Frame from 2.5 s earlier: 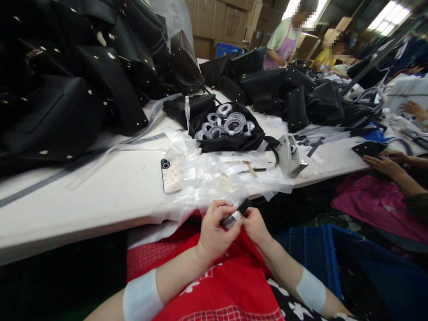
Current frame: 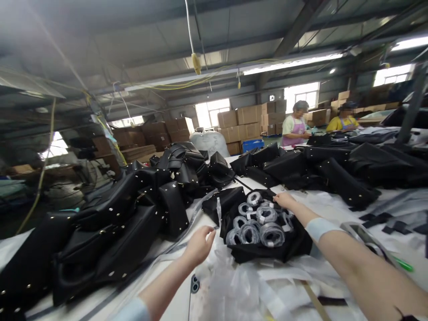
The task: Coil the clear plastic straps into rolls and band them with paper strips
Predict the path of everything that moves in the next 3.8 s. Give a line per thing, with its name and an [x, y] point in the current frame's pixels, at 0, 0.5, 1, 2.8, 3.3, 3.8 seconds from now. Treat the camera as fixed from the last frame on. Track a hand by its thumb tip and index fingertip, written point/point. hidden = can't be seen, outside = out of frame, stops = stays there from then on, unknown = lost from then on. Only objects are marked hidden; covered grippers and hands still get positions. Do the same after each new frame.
black fabric bag of strap rolls: [261, 227] [264, 226] [263, 214] [261, 219] stops
strap in clear plastic sleeve: [144, 272] [144, 272] hidden outside hidden hidden
left hand: [216, 232]/[218, 235] [234, 218]/[232, 214] [220, 197]/[223, 189] unknown
right hand: [273, 198]/[274, 196] [278, 196]/[280, 193] [279, 176]/[281, 176] [192, 303]/[188, 307] unknown

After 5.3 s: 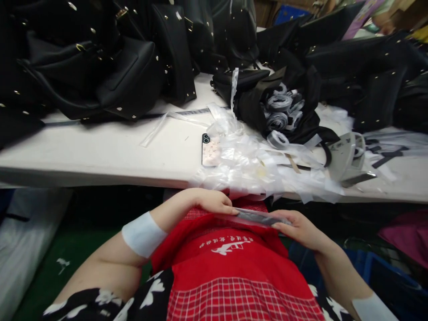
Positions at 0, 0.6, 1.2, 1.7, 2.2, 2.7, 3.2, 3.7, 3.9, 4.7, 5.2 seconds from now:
strap in clear plastic sleeve: [259, 218] [262, 175] [305, 203] [290, 203] [279, 183] [280, 194] [244, 130] [270, 186] [272, 189] [253, 152] [276, 181]
left hand: [241, 213]/[230, 221] [234, 150]/[229, 160] [294, 212]/[280, 230] [282, 201]/[269, 199] [284, 155]/[291, 165] [280, 175]/[275, 203] [230, 113]/[245, 115] [281, 197]/[264, 198] [277, 176]/[269, 202] [244, 133]/[262, 141] [286, 200]/[274, 193]
right hand: [272, 225]/[263, 222] [282, 212]/[274, 212] [316, 211]/[308, 198] [324, 225]/[299, 241] [272, 220]/[258, 225] [289, 216]/[283, 201] [280, 205]/[271, 205] [332, 199]/[313, 208] [300, 202]/[291, 204] [283, 210]/[275, 216] [300, 202]/[289, 215]

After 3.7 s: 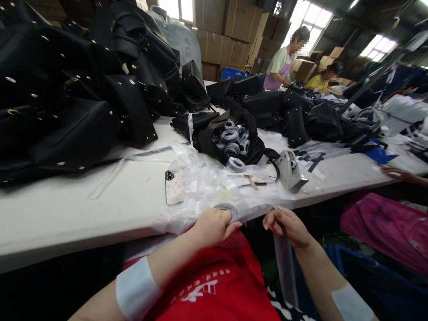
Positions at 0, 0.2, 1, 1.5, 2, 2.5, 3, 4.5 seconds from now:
strap in clear plastic sleeve: [229, 211] [232, 214] [209, 184] [234, 206] [229, 220] [227, 213] [225, 229] [221, 257]
left hand: [238, 220]/[227, 225] [229, 202]/[228, 229] [197, 170]/[209, 177] [244, 221]/[235, 217] [230, 201]/[227, 228] [216, 194]/[223, 202] [220, 210]/[225, 214] [223, 234]/[225, 242]
right hand: [274, 211]/[266, 223] [258, 220]/[254, 222] [246, 232]/[243, 239] [252, 221]/[250, 236] [244, 220]/[236, 227] [230, 221]/[225, 214] [225, 235]/[223, 225] [273, 212]/[272, 214]

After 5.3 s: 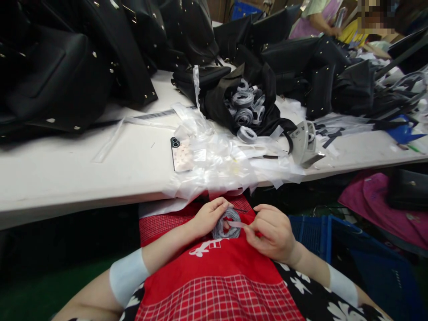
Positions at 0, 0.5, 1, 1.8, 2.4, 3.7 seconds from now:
strap in clear plastic sleeve: [227, 225] [234, 231] [234, 231] [234, 231] [240, 206] [254, 193]
white paper strip: [237, 225] [242, 213] [241, 213] [239, 218] [246, 198] [250, 197]
left hand: [231, 204]/[233, 209] [243, 220]/[236, 224] [239, 219]/[234, 225] [243, 224]/[235, 216] [250, 196]/[246, 195] [255, 196]/[250, 194]
right hand: [248, 226]/[254, 237] [247, 203]/[247, 210] [238, 211]/[238, 216] [238, 221]/[238, 220] [256, 207]/[243, 193] [313, 162]/[311, 168]

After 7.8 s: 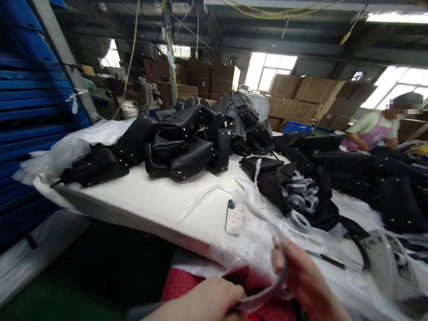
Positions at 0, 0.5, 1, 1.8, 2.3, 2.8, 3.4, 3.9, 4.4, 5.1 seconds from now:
strap in clear plastic sleeve: [271, 290] outside outside outside [340, 303] outside outside [327, 320] [322, 251] [293, 253]
left hand: [237, 320]/outside outside outside outside [331, 296]/[305, 305] unknown

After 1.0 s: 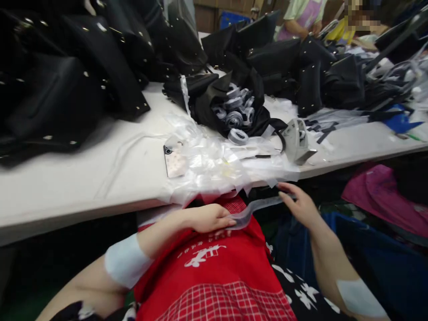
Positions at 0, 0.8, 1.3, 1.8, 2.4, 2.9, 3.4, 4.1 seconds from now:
strap in clear plastic sleeve: [257, 206] [254, 201] [259, 187] [260, 197] [253, 202] [250, 202] [243, 158] [224, 171]
left hand: [240, 221]/[227, 235] [249, 208]/[237, 221] [250, 189]/[233, 204] unknown
right hand: [282, 196]/[280, 195] [257, 209]/[255, 204] [276, 191]/[275, 189] [286, 193]/[285, 199] [277, 194]/[286, 203] [288, 188]/[295, 201] [276, 191]/[273, 193] [233, 205]/[238, 222]

